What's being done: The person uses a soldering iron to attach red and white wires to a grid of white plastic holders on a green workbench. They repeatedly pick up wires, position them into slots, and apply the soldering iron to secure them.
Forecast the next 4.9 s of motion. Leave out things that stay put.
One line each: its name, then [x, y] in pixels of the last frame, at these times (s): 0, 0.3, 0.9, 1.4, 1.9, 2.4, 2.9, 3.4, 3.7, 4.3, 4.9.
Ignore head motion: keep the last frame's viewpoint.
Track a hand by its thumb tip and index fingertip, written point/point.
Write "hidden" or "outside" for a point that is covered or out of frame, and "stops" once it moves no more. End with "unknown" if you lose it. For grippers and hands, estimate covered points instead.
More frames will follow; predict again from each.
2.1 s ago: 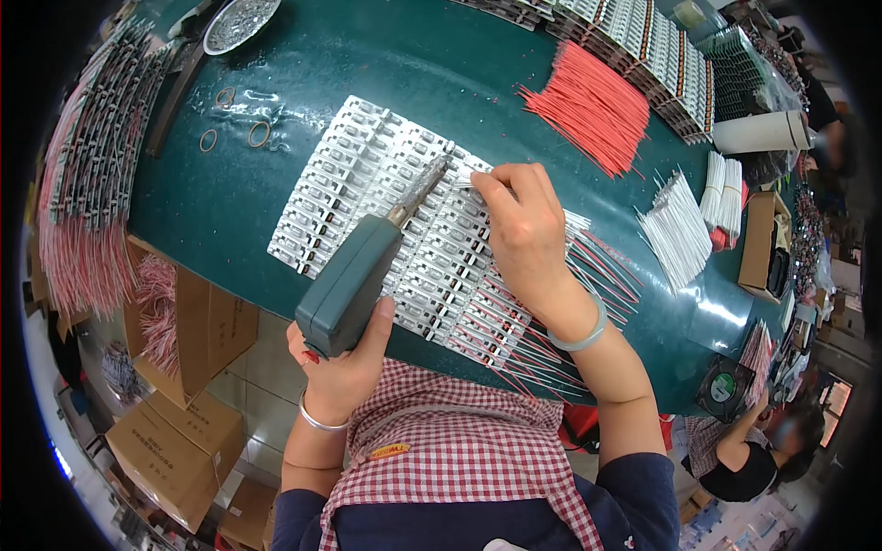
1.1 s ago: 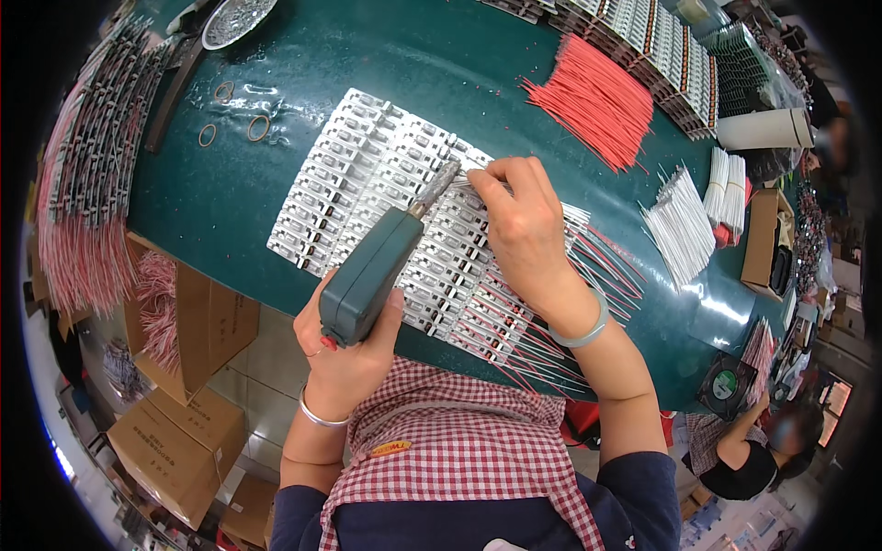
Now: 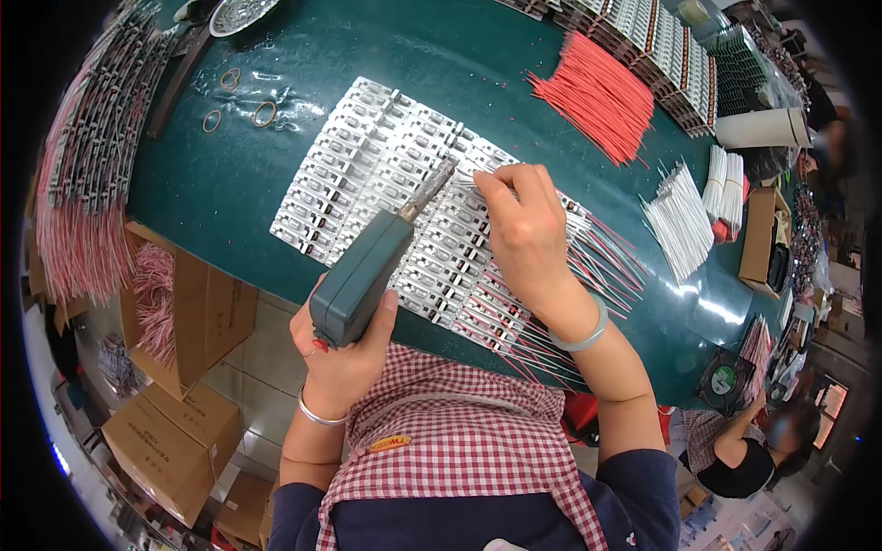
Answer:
green soldering gun: [373, 258] [384, 258] [353, 261] [322, 262] [359, 275] [389, 279] [358, 288] [366, 293] [376, 292] [354, 299] [362, 303]
bunch of white wires: [470, 179] [470, 178] [470, 175] [575, 215] [462, 198] [463, 199] [463, 198] [454, 207] [454, 206] [453, 206] [447, 216]
left hand: [390, 294]/[372, 280] [393, 295]/[378, 282] [380, 301]/[362, 282] [355, 300]/[331, 272] [379, 314]/[364, 300] [387, 309]/[376, 299] [375, 320]/[362, 303] [375, 325]/[363, 306] [381, 322]/[371, 311] [373, 329]/[360, 312] [375, 333]/[359, 314]

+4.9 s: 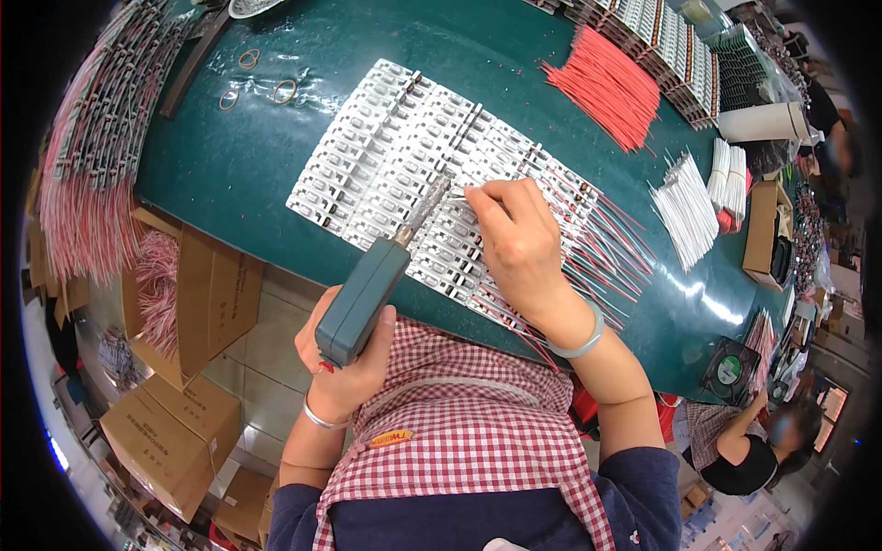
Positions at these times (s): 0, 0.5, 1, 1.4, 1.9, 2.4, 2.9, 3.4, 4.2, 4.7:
green soldering gun: [373, 281] [383, 280] [361, 287] [367, 289] [381, 288] [367, 295] [368, 297] [376, 298] [362, 308] [364, 308]
bunch of white wires: [460, 196] [460, 193] [460, 193] [457, 205] [457, 203] [456, 204] [452, 210] [451, 209] [452, 214] [447, 219]
left hand: [386, 312]/[371, 291] [387, 311]/[378, 299] [381, 319]/[368, 299] [381, 319]/[369, 301] [387, 315]/[378, 309] [382, 327]/[370, 305] [382, 328]/[367, 310] [383, 326]/[374, 315] [378, 333]/[366, 317] [377, 335]/[366, 322]
right hand: [487, 217]/[475, 193] [487, 217]/[474, 190] [486, 214]/[476, 188] [479, 225]/[469, 200] [477, 224]/[470, 198] [479, 225]/[470, 198] [477, 234]/[467, 209] [471, 233]/[464, 208] [473, 236]/[467, 209] [471, 241]/[459, 219]

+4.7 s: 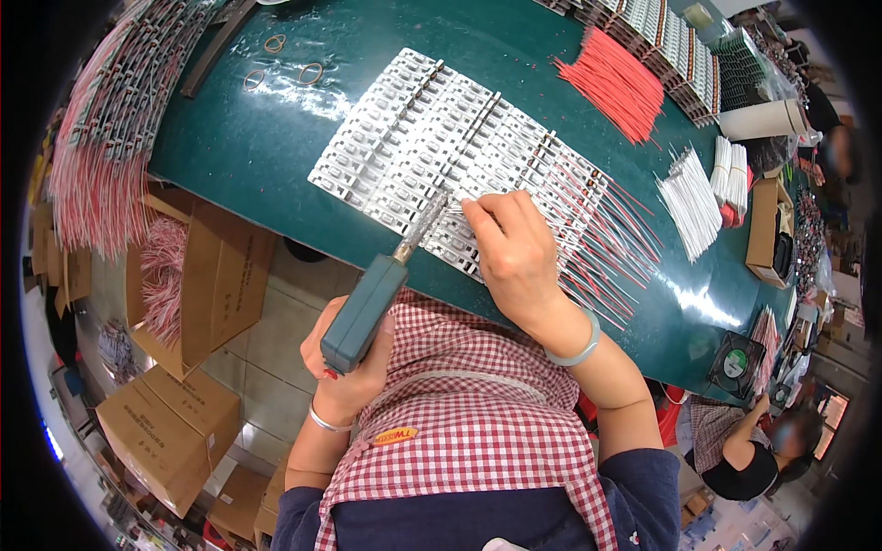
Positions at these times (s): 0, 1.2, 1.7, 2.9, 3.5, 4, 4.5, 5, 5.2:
green soldering gun: [373, 292] [366, 305] [370, 305] [377, 305] [365, 308] [362, 310] [374, 312] [368, 316] [366, 316]
left hand: [385, 320]/[375, 306] [379, 330]/[366, 311] [381, 330]/[372, 314] [383, 332]/[376, 318] [381, 332]/[370, 316] [380, 336]/[366, 318] [384, 338]/[375, 327] stops

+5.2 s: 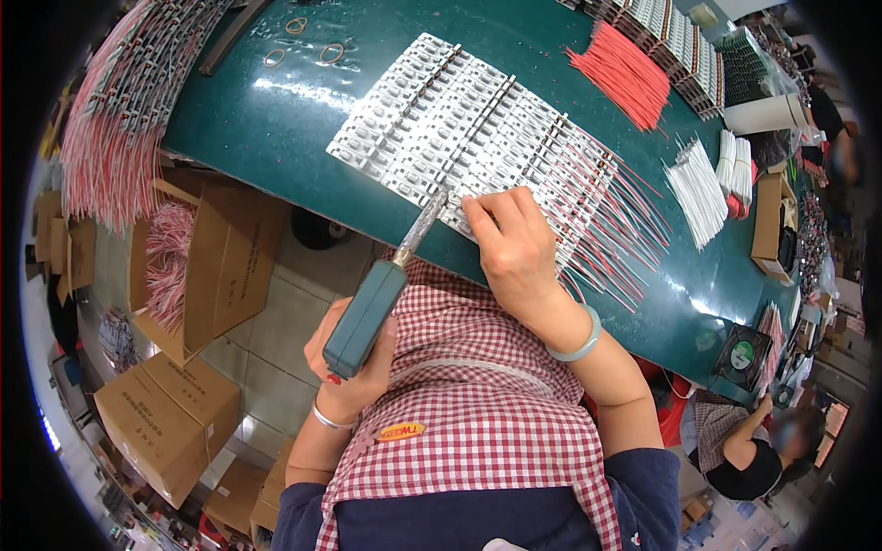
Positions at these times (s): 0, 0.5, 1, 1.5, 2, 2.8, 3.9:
green soldering gun: [373, 298] [383, 293] [363, 298] [366, 302] [376, 302] [358, 310] [343, 314]
left hand: [389, 323]/[378, 311] [390, 318]/[382, 310] [382, 324]/[369, 306] [380, 327]/[369, 310] [383, 326]/[376, 317] [377, 331]/[367, 313] [371, 337]/[355, 316]
right hand: [484, 226]/[469, 199] [481, 226]/[469, 198] [478, 225]/[471, 199] [477, 226]/[465, 208] [478, 228]/[464, 209] [475, 229]/[464, 215] [470, 241]/[460, 218]

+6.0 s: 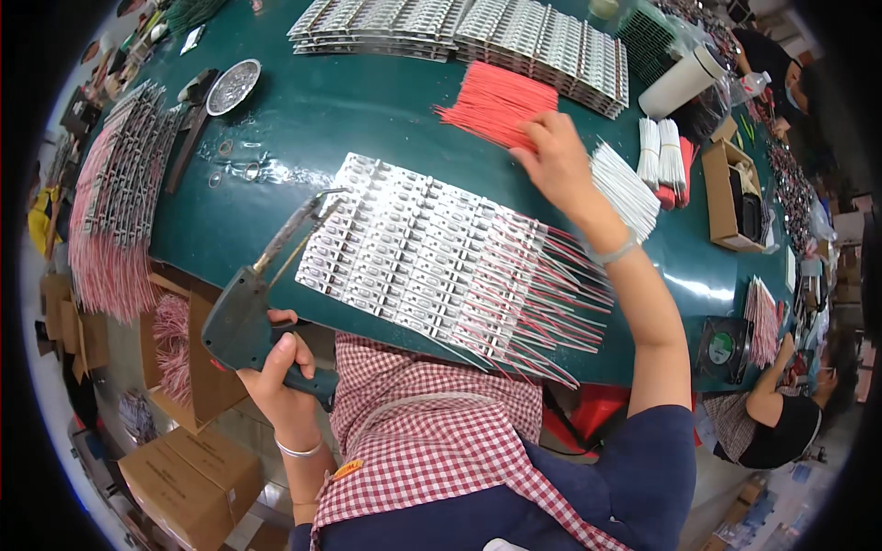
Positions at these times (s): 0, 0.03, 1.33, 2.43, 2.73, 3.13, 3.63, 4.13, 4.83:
green soldering gun: [251, 311] [248, 309] [271, 273] [383, 256] [387, 256] [381, 257] [333, 266] [363, 274] [382, 272]
bunch of red wires: [507, 134] [497, 134] [499, 122] [452, 198] [451, 198] [451, 198] [450, 198] [448, 208] [447, 208]
left hand: [284, 337]/[260, 303] [285, 333]/[260, 298] [300, 299]/[286, 270] [396, 290]/[383, 276] [396, 289]/[387, 273] [397, 294]/[385, 277] [367, 306]/[343, 268] [387, 304]/[372, 292] [392, 303]/[383, 288]
right hand: [523, 150]/[525, 130] [505, 146]/[508, 125] [509, 168]/[497, 164] [476, 217]/[465, 195] [475, 214]/[461, 195] [474, 218]/[463, 195] [474, 218]/[463, 195] [470, 228]/[461, 204] [471, 225]/[456, 202]

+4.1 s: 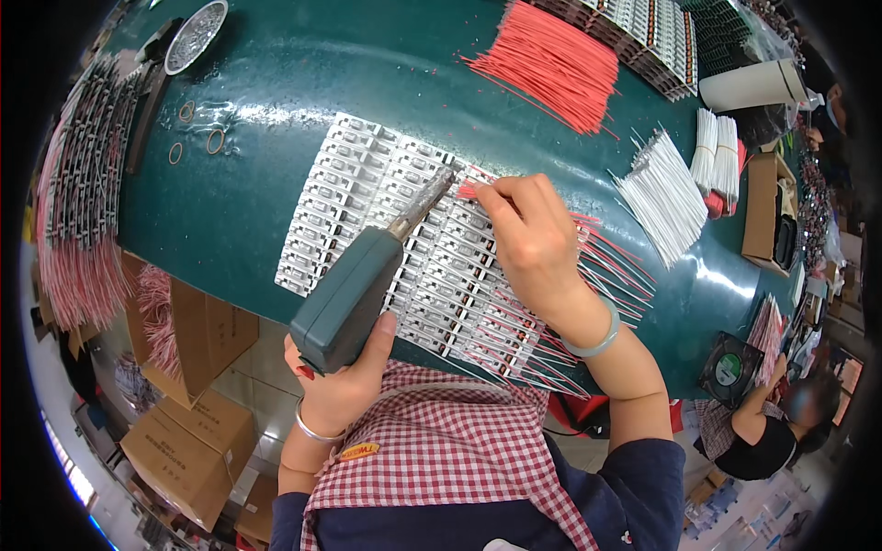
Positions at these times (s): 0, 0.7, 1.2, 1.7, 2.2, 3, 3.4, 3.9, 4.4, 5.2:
green soldering gun: [358, 278] [383, 277] [347, 295] [370, 291] [379, 288] [364, 302] [373, 300] [345, 314] [361, 316] [352, 325]
bunch of red wires: [469, 191] [467, 191] [467, 191] [462, 200] [462, 200] [456, 213] [456, 213] [457, 213] [450, 227] [449, 227]
left hand: [390, 318]/[371, 300] [395, 315]/[384, 300] [380, 329]/[360, 311] [387, 328]/[373, 314] [391, 323]/[378, 309] [383, 335]/[369, 323] [387, 335]/[372, 319] [374, 341]/[357, 326] [378, 348]/[365, 338] [375, 354]/[361, 338]
right hand: [495, 218]/[487, 189] [496, 213]/[481, 187] [493, 216]/[486, 188] [488, 226]/[481, 198] [486, 224]/[481, 200] [482, 236]/[472, 211] [484, 231]/[472, 212] [482, 233]/[473, 212] [474, 246]/[468, 228] [475, 246]/[466, 227]

